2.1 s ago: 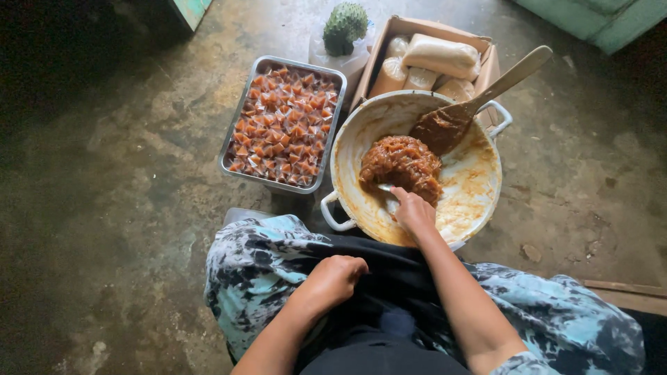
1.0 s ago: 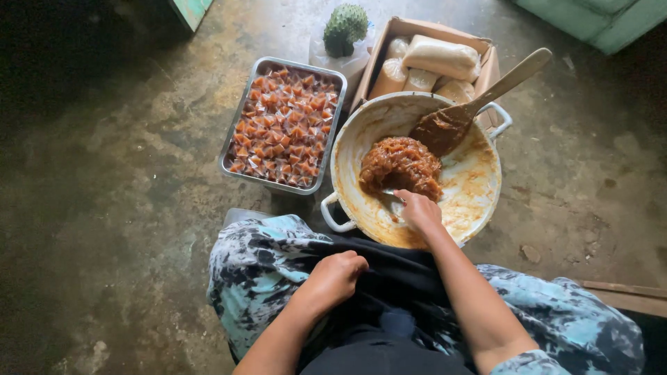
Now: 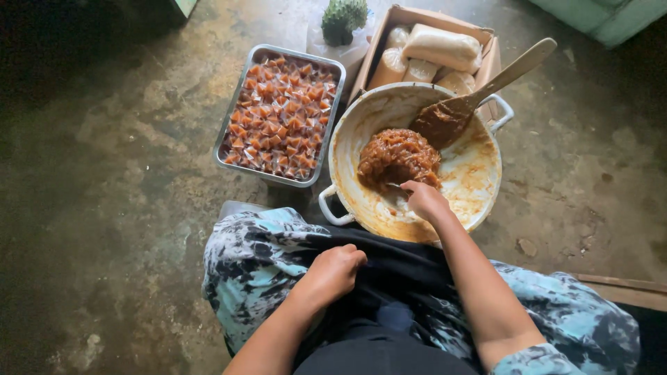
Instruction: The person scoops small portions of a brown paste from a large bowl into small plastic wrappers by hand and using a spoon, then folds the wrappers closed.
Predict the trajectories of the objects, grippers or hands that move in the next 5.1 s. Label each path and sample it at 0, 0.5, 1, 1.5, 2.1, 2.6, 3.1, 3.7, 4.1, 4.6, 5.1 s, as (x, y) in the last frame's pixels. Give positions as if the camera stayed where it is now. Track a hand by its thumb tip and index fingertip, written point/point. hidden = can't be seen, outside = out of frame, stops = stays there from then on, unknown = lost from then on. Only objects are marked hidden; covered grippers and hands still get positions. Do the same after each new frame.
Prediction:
metal spoon: (400, 186) (397, 199) (393, 192) (402, 193) (396, 198) (399, 202) (397, 202) (418, 194) (396, 207) (396, 221) (401, 226)
small clear plastic wrapper: hidden hidden hidden hidden hidden hidden hidden (373, 194) (376, 198) (373, 207) (374, 212)
left hand: (357, 264)/(358, 267) (360, 265)/(361, 269) (359, 268)/(359, 271) (360, 261)/(377, 247) (361, 255)/(372, 254) (361, 251)/(370, 250) (347, 238)/(363, 230) (369, 213)/(367, 191) (378, 214)/(370, 187) (373, 222)/(367, 189) (374, 227)/(367, 192)
right hand: (414, 196)/(400, 187) (409, 206)/(397, 199) (401, 204)/(394, 194) (411, 203)/(404, 194) (405, 206)/(396, 198) (408, 208)/(399, 202) (405, 206)/(396, 200) (429, 212)/(423, 190) (405, 230)/(401, 203) (407, 242)/(402, 224) (411, 247)/(409, 231)

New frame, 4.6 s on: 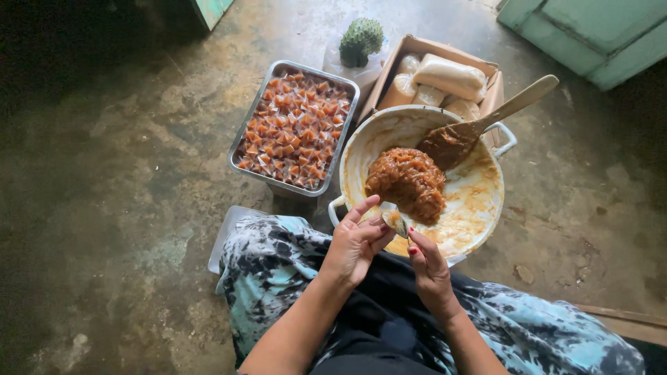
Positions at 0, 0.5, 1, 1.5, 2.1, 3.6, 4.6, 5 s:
metal spoon: (403, 231) (407, 237) (431, 218) (436, 232) (458, 254) stops
small clear plastic wrapper: (384, 215) (384, 220) (382, 215) (374, 211) (389, 235) (410, 235) (405, 237) (403, 238)
left hand: (384, 229)/(378, 197) (384, 233)/(378, 200) (380, 224)/(371, 198) (368, 219)/(362, 199) (378, 223)/(382, 221) (401, 237)/(403, 224) (403, 239)/(404, 226) (398, 231)/(402, 216)
right hand: (413, 252)/(409, 234) (416, 258)/(414, 242) (435, 245)/(438, 224) (438, 237)/(438, 232) (409, 240)/(402, 225) (426, 244)/(435, 221) (412, 229)/(400, 199) (416, 230)/(414, 235)

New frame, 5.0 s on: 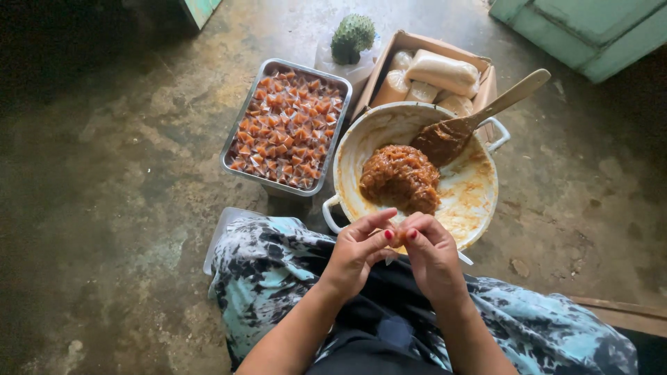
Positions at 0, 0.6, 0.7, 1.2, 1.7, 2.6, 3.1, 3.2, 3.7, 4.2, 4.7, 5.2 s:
small clear plastic wrapper: (397, 239) (401, 242) (402, 239) (402, 224) (409, 227) (455, 232) (465, 242) (467, 244) (471, 247) (464, 244) (456, 241) (461, 243)
left hand: (392, 231)/(395, 216) (398, 229)/(401, 227) (399, 224)/(402, 221) (396, 221)/(399, 212) (407, 224)/(408, 212) (449, 238)/(453, 232) (454, 251)/(455, 236) (458, 255)/(461, 245) (463, 265)/(467, 254) (458, 255)/(457, 251) (447, 249)/(449, 240) (453, 256)/(454, 250)
right hand: (409, 230)/(407, 234) (415, 224)/(412, 233) (416, 225)/(411, 224) (409, 231)/(408, 214) (420, 231)/(416, 216) (468, 244)/(464, 238) (483, 251)/(473, 249) (485, 258)/(477, 253) (479, 265)/(479, 261) (468, 259)/(467, 259) (467, 251)/(462, 249) (468, 257)/(468, 254)

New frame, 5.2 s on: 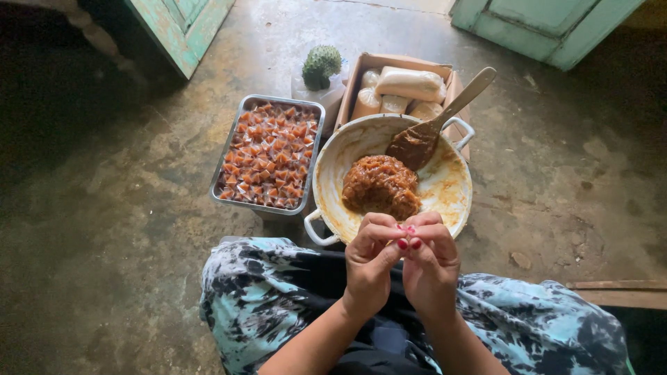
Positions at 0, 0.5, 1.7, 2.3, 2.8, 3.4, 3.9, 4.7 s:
metal spoon: (445, 252) (445, 252) (445, 252) (445, 252) (445, 252) (414, 231) (374, 196) (369, 201)
small clear plastic wrapper: (407, 231) (398, 217) (407, 226) (400, 225) (337, 196) hidden hidden hidden
left hand: (404, 245)/(402, 238) (385, 218)/(391, 209) (399, 232)/(400, 224) (398, 237)/(398, 231) (326, 190)/(327, 185) (298, 158)/(286, 145) (283, 167)/(281, 153) (278, 167)/(277, 154)
right hand: (415, 243)/(414, 241) (412, 220)/(403, 206) (417, 231)/(411, 231) (409, 234)/(407, 235) (399, 219)/(400, 210) (419, 236)/(426, 235) (391, 213)/(382, 198) (389, 216)/(375, 204)

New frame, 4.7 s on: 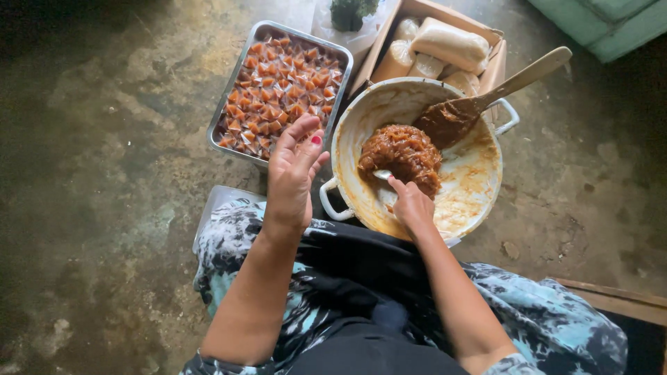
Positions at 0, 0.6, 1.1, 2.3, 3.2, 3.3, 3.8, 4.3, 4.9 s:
metal spoon: (390, 179) (398, 184) (398, 184) (406, 199) (402, 193) (406, 192) stops
left hand: (319, 138)/(315, 119) (324, 136)/(321, 118) (326, 140)/(325, 122) (335, 142)/(334, 122) (337, 142)/(334, 121) (335, 143)/(332, 122) (334, 142)/(333, 123) (335, 144)/(334, 124) (339, 146)/(337, 125)
right hand: (405, 197)/(391, 181) (413, 199)/(399, 186) (412, 195)/(398, 185) (422, 211)/(406, 204) (416, 202)/(403, 194) (422, 204)/(410, 191) (413, 210)/(405, 198) (410, 208)/(406, 198) (421, 211)/(412, 200)

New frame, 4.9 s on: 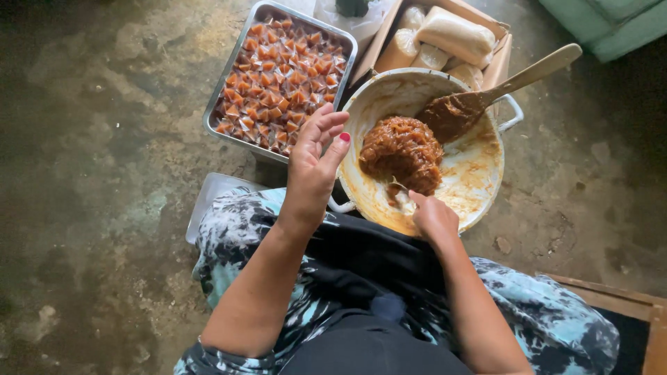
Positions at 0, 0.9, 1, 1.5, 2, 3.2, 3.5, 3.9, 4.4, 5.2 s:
metal spoon: (405, 191) (398, 195) (397, 199) (401, 204) (412, 195) (456, 198) (455, 203) (434, 199) (428, 212) (452, 205)
small clear plastic wrapper: hidden hidden hidden hidden hidden (410, 198) (408, 182) (420, 194) (413, 193) (400, 190)
left hand: (347, 137)/(345, 115) (359, 141)/(361, 121) (368, 146)/(370, 127) (369, 263)/(357, 260) (377, 263)/(372, 252) (394, 205)/(398, 189) (400, 197)/(408, 181) (413, 211)/(409, 176) (406, 210)/(402, 174) (398, 200)/(388, 171)
right hand: (420, 205)/(411, 194) (405, 205)/(399, 197) (404, 207)/(397, 199) (412, 222)/(402, 204) (423, 209)/(413, 193) (463, 224)/(460, 196) (459, 235)/(461, 206) (435, 231)/(438, 208) (428, 236)/(427, 221) (454, 229)/(458, 209)

